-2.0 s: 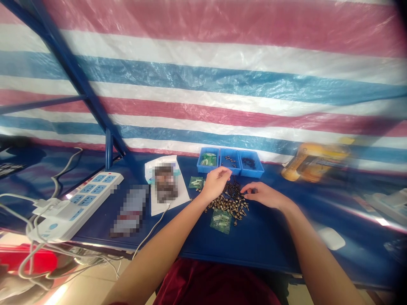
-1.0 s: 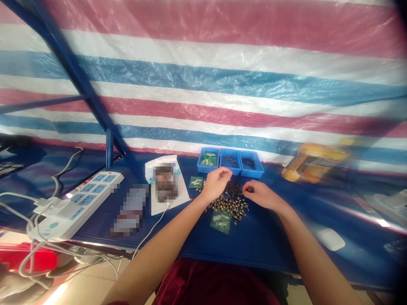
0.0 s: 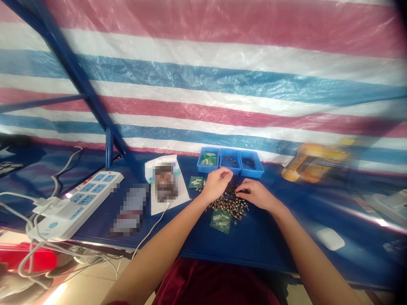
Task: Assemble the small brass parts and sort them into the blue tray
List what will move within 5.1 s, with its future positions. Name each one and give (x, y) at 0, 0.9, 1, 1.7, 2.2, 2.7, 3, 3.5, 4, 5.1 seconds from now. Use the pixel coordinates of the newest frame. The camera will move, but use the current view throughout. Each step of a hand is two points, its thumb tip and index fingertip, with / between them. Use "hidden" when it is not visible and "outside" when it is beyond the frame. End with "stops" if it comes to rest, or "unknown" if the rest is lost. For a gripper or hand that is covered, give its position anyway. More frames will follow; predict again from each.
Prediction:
left hand: (232, 173)/(233, 176) (233, 176)/(234, 178) (233, 176)/(235, 178) (239, 182)/(239, 182) (239, 180)/(236, 181) (239, 181)/(237, 182) (239, 180)/(237, 182) (235, 171)/(236, 177) (230, 169)/(231, 175) (230, 172)/(231, 177)
right hand: (238, 194)/(236, 193) (240, 196)/(239, 195) (239, 196)/(237, 195) (240, 183)/(237, 181) (240, 182)/(236, 181) (239, 183)/(237, 182) (241, 182)/(237, 181) (245, 176)/(244, 183) (258, 166)/(255, 174) (244, 159)/(244, 160)

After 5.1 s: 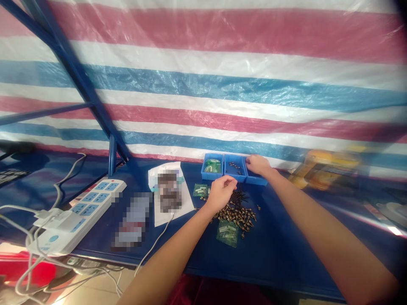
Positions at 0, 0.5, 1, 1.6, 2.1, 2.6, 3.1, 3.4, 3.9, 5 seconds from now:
small brass part: hidden hidden hidden (253, 194) (243, 187) (244, 187) (244, 187) (245, 185) (247, 185) hidden
left hand: (236, 181)/(237, 186) (234, 181)/(236, 186) (235, 181)/(236, 186) (238, 186)/(240, 189) (244, 190)/(244, 187) (244, 190)/(246, 188) (243, 190)/(245, 190) (244, 189)/(246, 185) (246, 191)/(247, 191) (228, 176)/(235, 179)
right hand: (248, 165)/(248, 166) (235, 159)/(238, 160) (259, 204)/(260, 200) (255, 198)/(255, 196) (246, 187)/(244, 189) (246, 187)/(244, 189) (246, 188)/(244, 189) (247, 186)/(245, 190) (248, 183)/(251, 195) (247, 183)/(251, 194)

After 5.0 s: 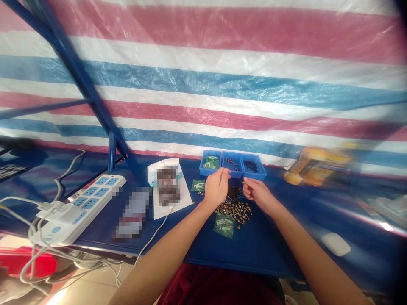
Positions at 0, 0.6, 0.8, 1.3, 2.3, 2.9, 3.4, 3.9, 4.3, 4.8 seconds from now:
left hand: (225, 171)/(232, 175) (229, 178)/(231, 180) (231, 186)/(232, 186) (232, 187)/(234, 187) (237, 181)/(239, 182) (240, 183)/(242, 184) (239, 184)/(241, 177) (234, 181)/(236, 179) (232, 180)/(234, 180) (231, 182)/(233, 181)
right hand: (244, 178)/(247, 189) (237, 192)/(238, 191) (238, 195)/(238, 193) (239, 192)/(238, 193) (239, 186)/(239, 184) (245, 178)/(244, 189) (243, 179)/(243, 187) (247, 176)/(249, 182) (255, 173)/(254, 175) (247, 193)/(242, 193)

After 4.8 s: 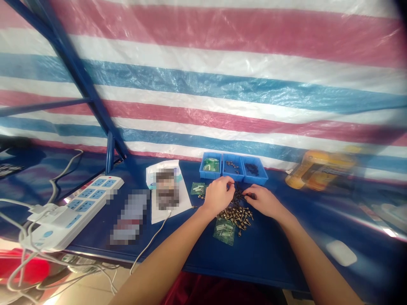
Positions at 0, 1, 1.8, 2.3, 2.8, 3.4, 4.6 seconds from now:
left hand: (232, 185)/(234, 184) (241, 186)/(242, 190) (240, 180)/(241, 180) (236, 178)/(241, 182) (237, 179)/(241, 183) (232, 189)/(234, 190) (228, 193)/(233, 194)
right hand: (248, 196)/(243, 197) (244, 187)/(243, 185) (247, 183)/(246, 187) (250, 182)/(249, 181) (258, 175)/(257, 177) (239, 199)/(239, 199) (238, 202)/(238, 203)

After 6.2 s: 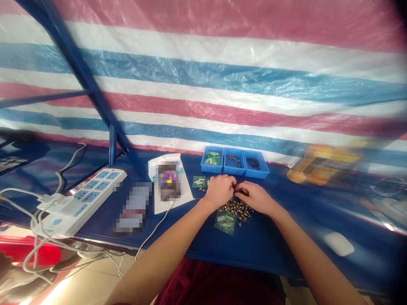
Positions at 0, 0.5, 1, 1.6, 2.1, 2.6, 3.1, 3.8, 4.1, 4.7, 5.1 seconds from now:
left hand: (230, 186)/(235, 187) (230, 186)/(235, 185) (230, 185)/(235, 184) (237, 184)/(242, 182) (246, 184)/(245, 185) (243, 183)/(242, 185) (240, 181)/(240, 183) (239, 177)/(239, 182) (239, 178)/(240, 183) (235, 180)/(237, 182) (235, 181)/(238, 182)
right hand: (238, 194)/(238, 195) (237, 194)/(238, 197) (238, 192)/(239, 197) (246, 179)/(244, 182) (245, 178)/(244, 183) (245, 180)/(242, 181) (244, 182)/(243, 176) (257, 169)/(259, 184) (257, 168)/(258, 178) (246, 191)/(243, 189) (244, 190)/(244, 192)

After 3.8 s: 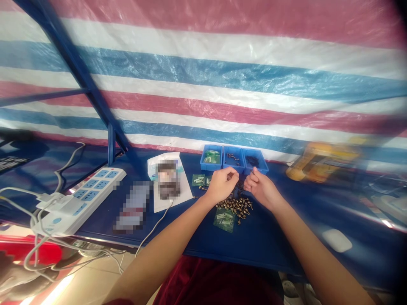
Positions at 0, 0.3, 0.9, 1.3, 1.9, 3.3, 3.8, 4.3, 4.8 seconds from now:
small brass part: hidden hidden hidden hidden (242, 188) (243, 178) (243, 174) hidden hidden
right hand: (255, 167)/(258, 182) (256, 167)/(257, 176) (244, 189)/(242, 187) (243, 189)/(242, 190) (243, 188)/(243, 189) (245, 174)/(245, 187) (247, 173)/(248, 182) (252, 170)/(255, 179) (254, 170)/(256, 174)

